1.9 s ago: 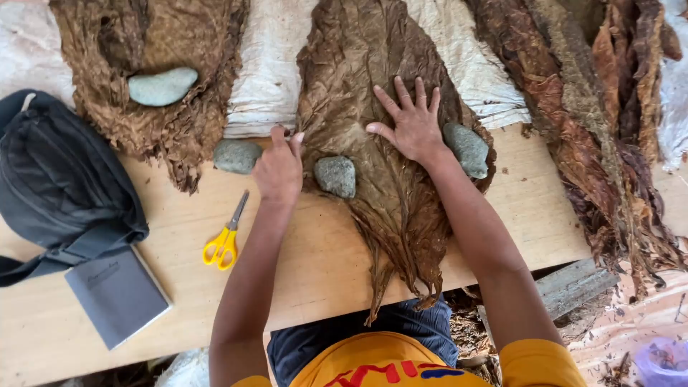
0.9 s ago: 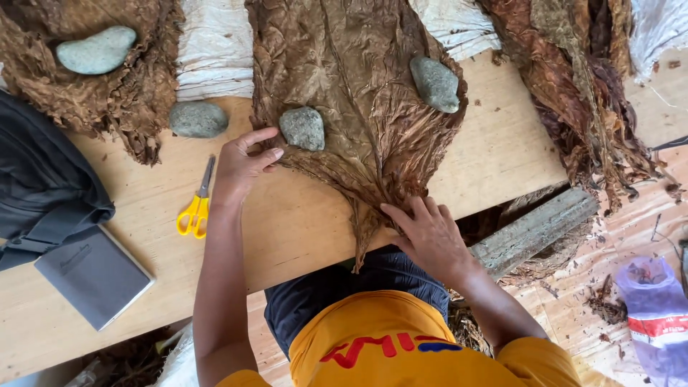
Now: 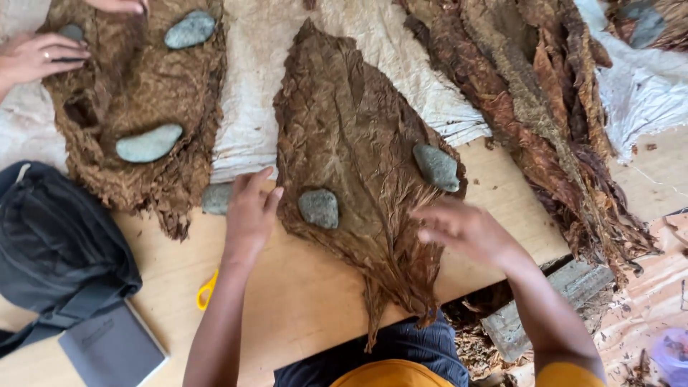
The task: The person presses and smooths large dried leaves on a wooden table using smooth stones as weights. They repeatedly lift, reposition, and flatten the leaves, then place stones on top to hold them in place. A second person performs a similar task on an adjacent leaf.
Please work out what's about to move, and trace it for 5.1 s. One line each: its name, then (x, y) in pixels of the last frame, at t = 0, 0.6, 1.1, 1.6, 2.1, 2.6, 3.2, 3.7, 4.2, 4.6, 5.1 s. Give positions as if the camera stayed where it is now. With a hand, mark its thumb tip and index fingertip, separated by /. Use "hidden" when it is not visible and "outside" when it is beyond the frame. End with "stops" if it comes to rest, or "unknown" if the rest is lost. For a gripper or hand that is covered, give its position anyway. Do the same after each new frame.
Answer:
large dried brown leaf: (363, 172) (364, 168) (366, 168) (367, 162) (363, 161) (364, 158) (360, 157) (363, 158) (364, 161) stops
left hand: (278, 188)/(270, 169) (335, 110)/(317, 91) (360, 95)/(340, 75) (363, 109)/(343, 81) stops
right hand: (423, 235)/(410, 215) (335, 121)/(341, 83) (382, 82)/(391, 81) (402, 73)/(410, 74) (407, 100)/(423, 107) (422, 124)/(430, 130) (425, 184)/(438, 149) (439, 190)/(451, 157) (415, 120)/(424, 113) (425, 111)/(438, 91) (433, 105)/(434, 102)

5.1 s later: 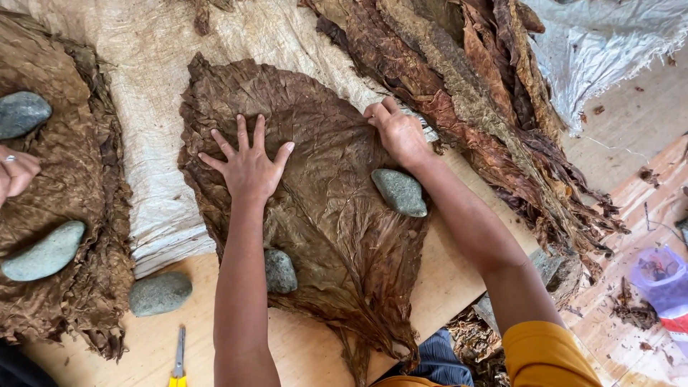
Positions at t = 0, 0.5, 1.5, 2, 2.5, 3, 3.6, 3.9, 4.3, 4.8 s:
left hand: (287, 143)/(259, 118) (292, 149)/(263, 120) (173, 190)/(169, 184) (195, 102)/(190, 111) (203, 67)/(189, 74) (200, 66)/(196, 64) (263, 150)/(261, 132) (215, 86)/(214, 85) (200, 91)/(214, 84) (229, 104)/(242, 75)
right hand: (367, 121)/(367, 116) (284, 129)/(273, 117) (234, 177)/(233, 138) (232, 165)/(233, 130) (231, 167)/(231, 130) (232, 165)/(230, 126) (252, 170)/(248, 137) (234, 164)/(235, 129) stops

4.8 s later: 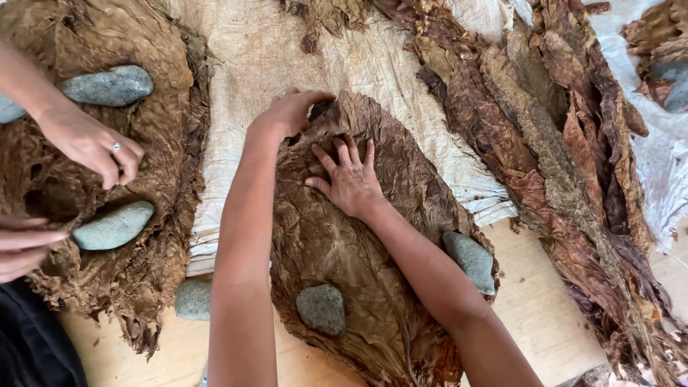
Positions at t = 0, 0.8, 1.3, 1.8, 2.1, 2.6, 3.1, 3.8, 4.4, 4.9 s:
oval blue-grey stone: (319, 109) (256, 44) (324, 145) (326, 105) (322, 96) (325, 99) (325, 99) (325, 99) (326, 96) (319, 103)
left hand: (313, 122)/(334, 99) (271, 70)/(236, 26) (325, 163)/(324, 128) (323, 122)/(323, 94) (321, 113)/(322, 81) (303, 77)/(299, 81) (332, 85)/(300, 60) (307, 35)/(301, 26) (337, 115)/(334, 79) (292, 160)/(267, 158)
right hand: (307, 183)/(315, 147) (304, 180)/(326, 137) (308, 186)/(342, 143) (306, 185)/(332, 145) (303, 181)/(329, 141) (305, 182)/(330, 143) (306, 180)/(331, 141) stops

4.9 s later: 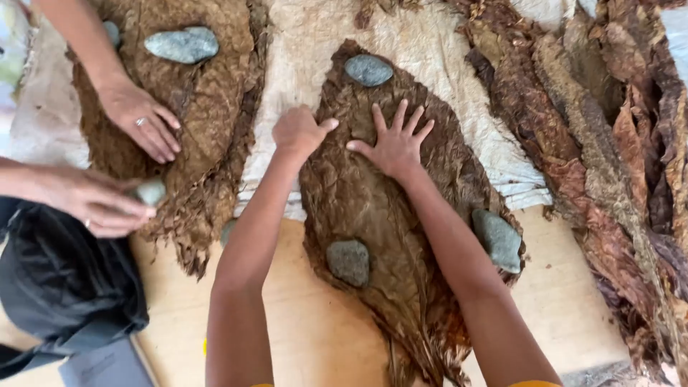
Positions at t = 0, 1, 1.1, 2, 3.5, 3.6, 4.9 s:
large dried brown leaf: (400, 204) (396, 205) (397, 205) (392, 202) (393, 189) (395, 201) (390, 194)
left hand: (335, 123)/(311, 120) (318, 98)/(301, 106) (328, 96)/(307, 104) (315, 100)/(299, 106) (324, 202)/(310, 183) (312, 197)/(311, 184) (303, 199)/(304, 195)
right hand: (346, 145)/(376, 106) (439, 89)/(446, 89) (430, 91)/(438, 91) (423, 90)/(432, 87) (398, 234)/(396, 215) (376, 284)/(381, 233) (466, 134)/(471, 127)

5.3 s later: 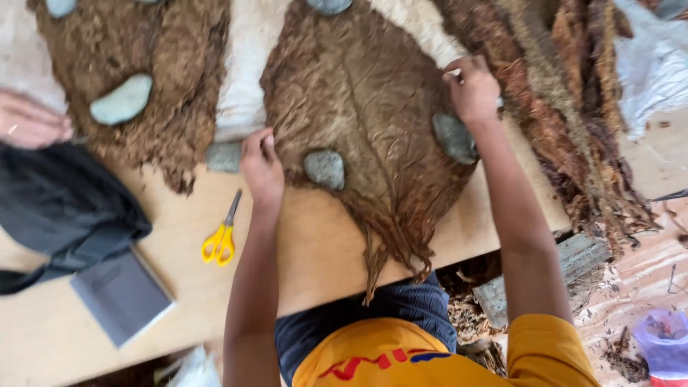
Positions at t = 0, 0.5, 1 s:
large dried brown leaf: (363, 118) (364, 139) (363, 147)
left hand: (266, 137)/(270, 130) (299, 157)/(267, 132) (282, 184)/(285, 163)
right hand: (447, 76)/(448, 70) (356, 238)/(364, 213) (352, 256)/(350, 255)

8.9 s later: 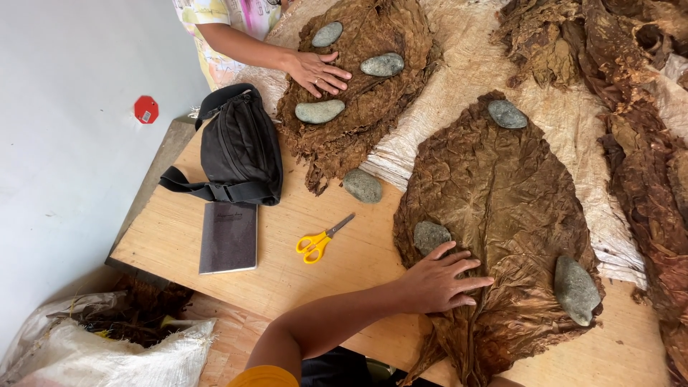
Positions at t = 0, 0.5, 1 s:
left hand: (474, 300)/(492, 278) (486, 309)/(506, 285) (477, 307)/(497, 285)

